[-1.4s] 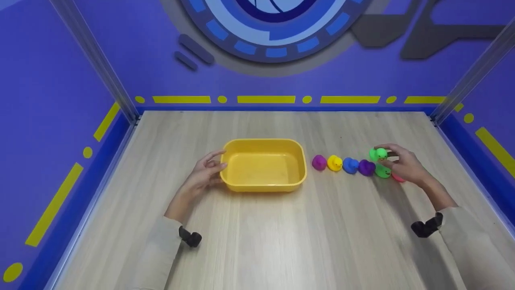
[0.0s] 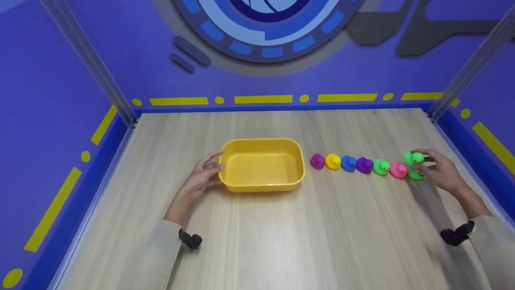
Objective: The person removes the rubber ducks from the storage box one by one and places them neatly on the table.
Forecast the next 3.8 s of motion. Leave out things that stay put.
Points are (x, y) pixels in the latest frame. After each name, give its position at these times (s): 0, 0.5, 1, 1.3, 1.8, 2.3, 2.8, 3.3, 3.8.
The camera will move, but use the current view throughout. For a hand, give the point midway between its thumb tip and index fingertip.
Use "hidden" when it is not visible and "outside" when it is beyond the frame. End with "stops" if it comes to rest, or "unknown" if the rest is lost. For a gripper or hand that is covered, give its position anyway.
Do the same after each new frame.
green rubber duck: (414, 159) (425, 163) (430, 163) (435, 163) (442, 169) (438, 175) (434, 175) stops
right hand: (414, 162) (424, 165) (429, 164) (434, 165) (445, 171) (439, 177) stops

